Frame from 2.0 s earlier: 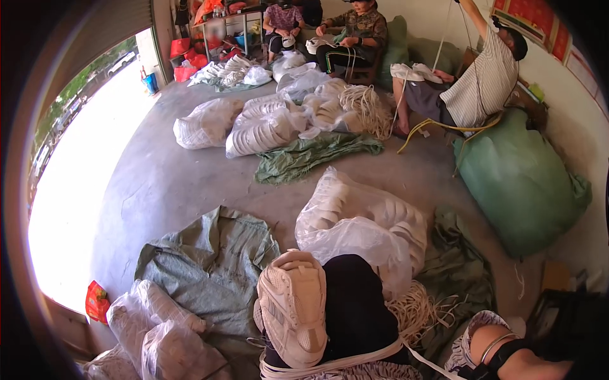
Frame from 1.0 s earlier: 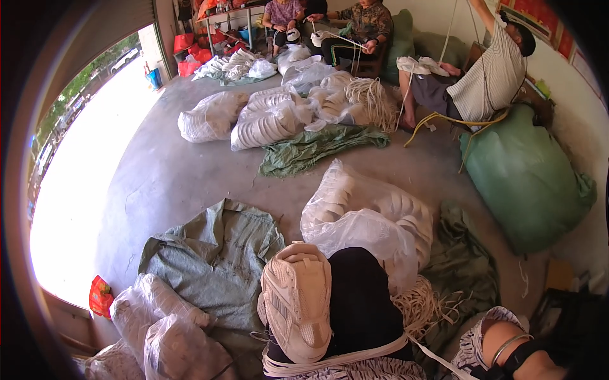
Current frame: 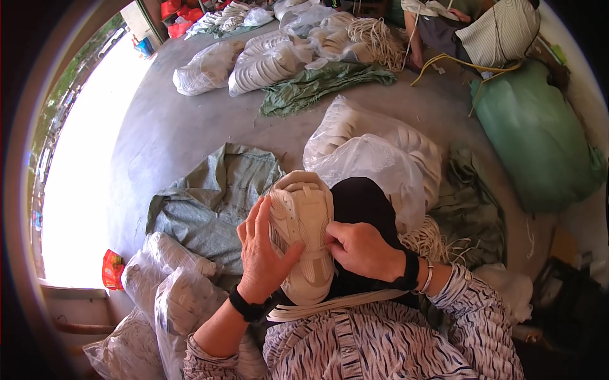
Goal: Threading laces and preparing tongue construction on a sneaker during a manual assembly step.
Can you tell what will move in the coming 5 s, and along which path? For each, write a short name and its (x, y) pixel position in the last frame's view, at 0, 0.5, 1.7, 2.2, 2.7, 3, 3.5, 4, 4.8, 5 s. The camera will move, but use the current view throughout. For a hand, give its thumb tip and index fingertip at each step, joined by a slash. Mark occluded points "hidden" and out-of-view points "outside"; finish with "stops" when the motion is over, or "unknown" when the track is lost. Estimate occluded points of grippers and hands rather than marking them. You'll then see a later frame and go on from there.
flat cream shoelace: (324, 247) (324, 247) (325, 245) (322, 244) (323, 246) (312, 246) (313, 245) (324, 244) (295, 263) (296, 260)
left hand: (295, 246)/(268, 199) (297, 246)/(270, 199) (302, 245)/(271, 194) (302, 244)/(271, 194) (299, 255)/(275, 208) (295, 256)/(300, 232) (302, 246)/(298, 247) (303, 252)/(291, 254) (98, 289)/(100, 279) (92, 301)/(92, 295)
right hand: (331, 247)/(332, 240) (333, 245)/(333, 240) (331, 243)/(335, 240) (331, 241)/(331, 240) (329, 247)/(330, 246) (318, 242)/(319, 242) (320, 247)/(317, 242) (336, 258)/(331, 250) (525, 193)/(520, 173) (554, 201)/(552, 185)

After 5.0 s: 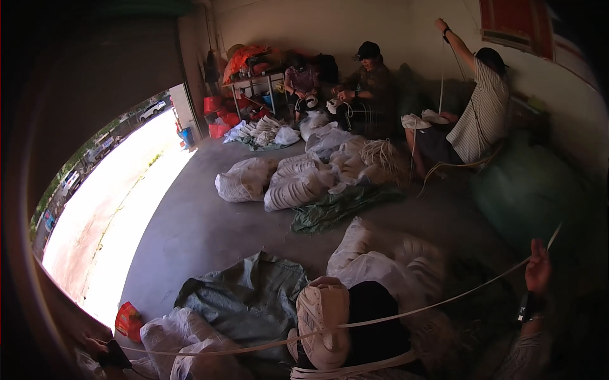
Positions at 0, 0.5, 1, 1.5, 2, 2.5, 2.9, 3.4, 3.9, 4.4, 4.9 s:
flat cream shoelace: (325, 330) (336, 331) (333, 329) (345, 338) (347, 344) (364, 344) (367, 344) (367, 342) (359, 340) (360, 343) (351, 345)
beige sneaker: (324, 323) (324, 323) (324, 323) (318, 320) (321, 320) (333, 313) (334, 313) (336, 312) (333, 314) (327, 315) (317, 320)
left hand: (101, 326)/(103, 322) (98, 331)/(102, 329) (165, 307)/(170, 310) (340, 321)/(337, 316) (346, 330)/(337, 328) (354, 328)/(349, 327) (356, 327)/(352, 327) (357, 329)/(357, 326) (349, 316)/(346, 317) (348, 309)/(346, 309) (334, 318)/(333, 314)
right hand: (544, 254)/(540, 242) (537, 292)/(532, 292) (451, 293)/(451, 290) (351, 334)/(352, 334) (348, 332)/(348, 336) (353, 328)/(354, 330) (357, 328)/(357, 334) (355, 332)/(349, 334) (355, 328)/(356, 318) (355, 330)/(353, 320) (347, 331)/(343, 322)

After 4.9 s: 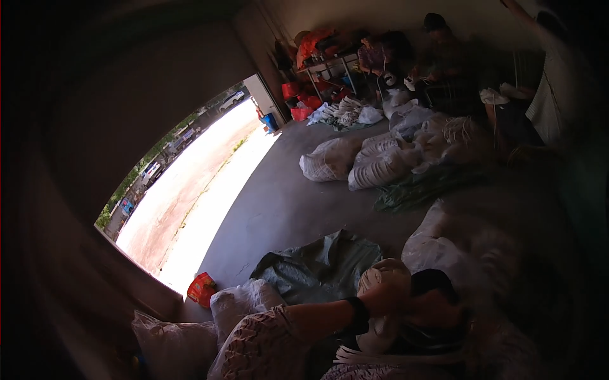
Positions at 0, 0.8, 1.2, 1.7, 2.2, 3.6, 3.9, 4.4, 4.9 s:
flat cream shoelace: (403, 332) hidden hidden hidden hidden (390, 321) (389, 318) (386, 316) (386, 325)
beige sneaker: (383, 302) (375, 304) (376, 300) (374, 286) (393, 303) (395, 311) (394, 309) (393, 306) (393, 303)
left hand: (396, 302)/(397, 298) (379, 310)/(387, 301) (366, 315)/(369, 308) (385, 295)/(393, 286) (398, 304)/(405, 291) (379, 321)/(376, 321) (382, 319)/(376, 319) (382, 318)/(378, 317) (387, 314)/(384, 300)
right hand: (402, 317)/(401, 307) (396, 313)/(400, 313) (400, 314)/(403, 315) (402, 308)/(405, 309) (416, 294)/(416, 297) (398, 300)/(389, 308) (399, 309)/(390, 315) (392, 306)/(387, 313) (387, 315)/(393, 311)

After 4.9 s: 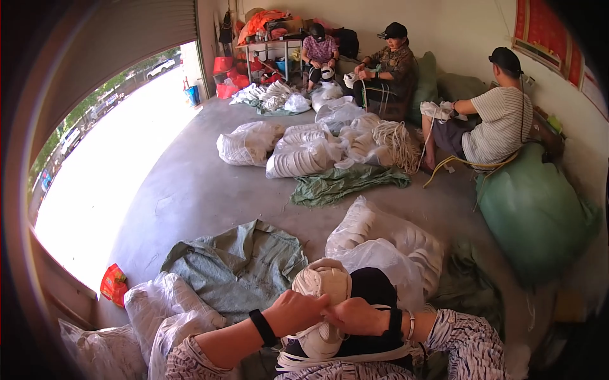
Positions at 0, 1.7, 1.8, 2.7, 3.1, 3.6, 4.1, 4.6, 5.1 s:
flat cream shoelace: (324, 328) (344, 300) (343, 299) (341, 298) (437, 247) (461, 209) (427, 243) (337, 312) (335, 316)
left hand: (324, 317)/(318, 302) (332, 312)/(330, 307) (333, 308)/(331, 303) (341, 303)/(333, 281) (333, 330)/(330, 292) (369, 286)/(376, 276) (350, 305)/(355, 306) (311, 294)/(315, 289) (317, 329)/(312, 325)
right hand: (325, 318)/(328, 313) (343, 263)/(342, 264) (344, 266)/(342, 266) (342, 254)/(332, 263) (541, 122)/(537, 108) (553, 87)/(545, 82) (457, 159)/(451, 167) (364, 299)/(370, 307) (343, 327)/(352, 332)

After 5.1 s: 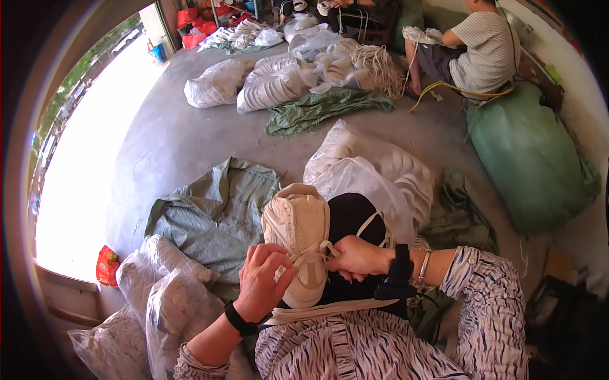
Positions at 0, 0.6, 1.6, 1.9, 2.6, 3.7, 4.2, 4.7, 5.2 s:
flat cream shoelace: (314, 253) (314, 255) (315, 210) (311, 212) (309, 214) (314, 211) (312, 219) (325, 229) (295, 260)
left hand: (294, 270)/(288, 266) (301, 280)/(285, 249) (300, 260)/(297, 256) (303, 273)/(292, 242) (311, 265)/(313, 255) (320, 271)/(320, 266) (295, 278)/(302, 265) (264, 202)/(276, 215) (108, 254)/(110, 258)
right hand: (325, 266)/(336, 270) (340, 244)/(357, 249) (324, 169)/(349, 178) (319, 175)/(347, 185) (307, 180)/(343, 177) (306, 167)/(332, 179) (310, 172)/(345, 165) (393, 221)/(405, 213) (484, 251)/(480, 260)

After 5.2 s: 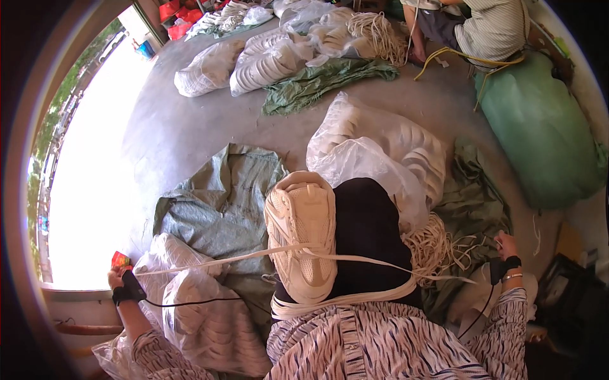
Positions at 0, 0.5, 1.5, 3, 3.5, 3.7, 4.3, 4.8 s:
flat cream shoelace: (304, 249) (312, 245) (311, 246) (317, 251) (316, 251) (316, 249) (350, 260) (348, 256)
left hand: (117, 262)/(120, 265) (240, 217)/(244, 205) (284, 245)/(289, 254) (310, 229)/(313, 216) (315, 216)/(312, 208) (332, 218)/(329, 211) (336, 228)/(337, 214) (339, 215)/(337, 202)
right hand: (499, 230)/(495, 239) (359, 236)/(358, 231) (343, 245)/(346, 239) (335, 234)/(325, 224) (341, 238)/(331, 231) (349, 236)/(337, 228) (355, 235)/(349, 233) (351, 232)/(351, 230)

